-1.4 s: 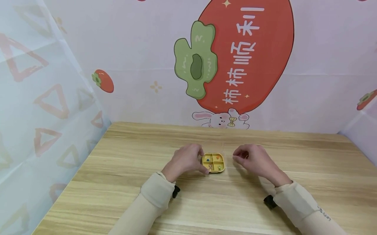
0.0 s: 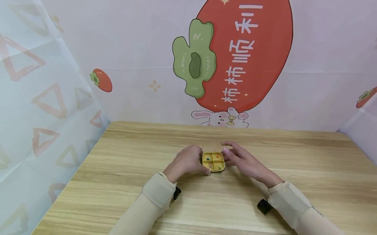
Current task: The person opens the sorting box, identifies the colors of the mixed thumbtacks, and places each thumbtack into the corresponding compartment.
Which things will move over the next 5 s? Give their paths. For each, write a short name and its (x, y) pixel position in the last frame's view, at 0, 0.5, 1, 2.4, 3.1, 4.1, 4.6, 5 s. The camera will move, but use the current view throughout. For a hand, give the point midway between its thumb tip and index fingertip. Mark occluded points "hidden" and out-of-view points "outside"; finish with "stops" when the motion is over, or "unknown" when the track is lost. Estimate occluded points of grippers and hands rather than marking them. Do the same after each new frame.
right hand: (221, 148) (220, 153) (221, 155) (218, 158) (219, 161) stops

